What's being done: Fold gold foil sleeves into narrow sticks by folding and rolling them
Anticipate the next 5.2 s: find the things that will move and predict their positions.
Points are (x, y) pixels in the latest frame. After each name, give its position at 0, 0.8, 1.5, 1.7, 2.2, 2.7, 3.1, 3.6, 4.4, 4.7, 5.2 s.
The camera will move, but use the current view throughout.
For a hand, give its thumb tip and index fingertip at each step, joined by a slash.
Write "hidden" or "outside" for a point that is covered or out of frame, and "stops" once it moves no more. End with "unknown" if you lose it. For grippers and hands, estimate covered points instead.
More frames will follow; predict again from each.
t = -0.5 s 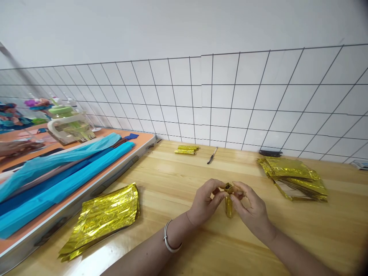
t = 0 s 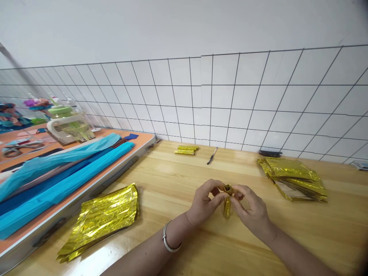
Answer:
rolled gold foil stick: (228, 202) (228, 203) (226, 203) (227, 203) (226, 203) (225, 202) (226, 200) (224, 198) (230, 192) (231, 174) (219, 185)
left hand: (227, 195)/(225, 190) (227, 197)/(227, 197) (229, 197)/(223, 189) (231, 197)/(223, 189) (232, 197)/(224, 189) (228, 193)/(223, 186) (228, 194)/(222, 192) (229, 194)/(224, 194) (228, 196)/(230, 194) (214, 181)/(207, 174) (219, 185)/(216, 178)
right hand: (235, 198)/(232, 188) (234, 199)/(232, 190) (232, 201)/(230, 191) (232, 201)/(230, 191) (232, 200)/(230, 190) (234, 198)/(232, 186) (234, 197)/(232, 187) (235, 197)/(232, 188) (237, 197)/(234, 188) (245, 183)/(247, 178) (229, 198)/(231, 196)

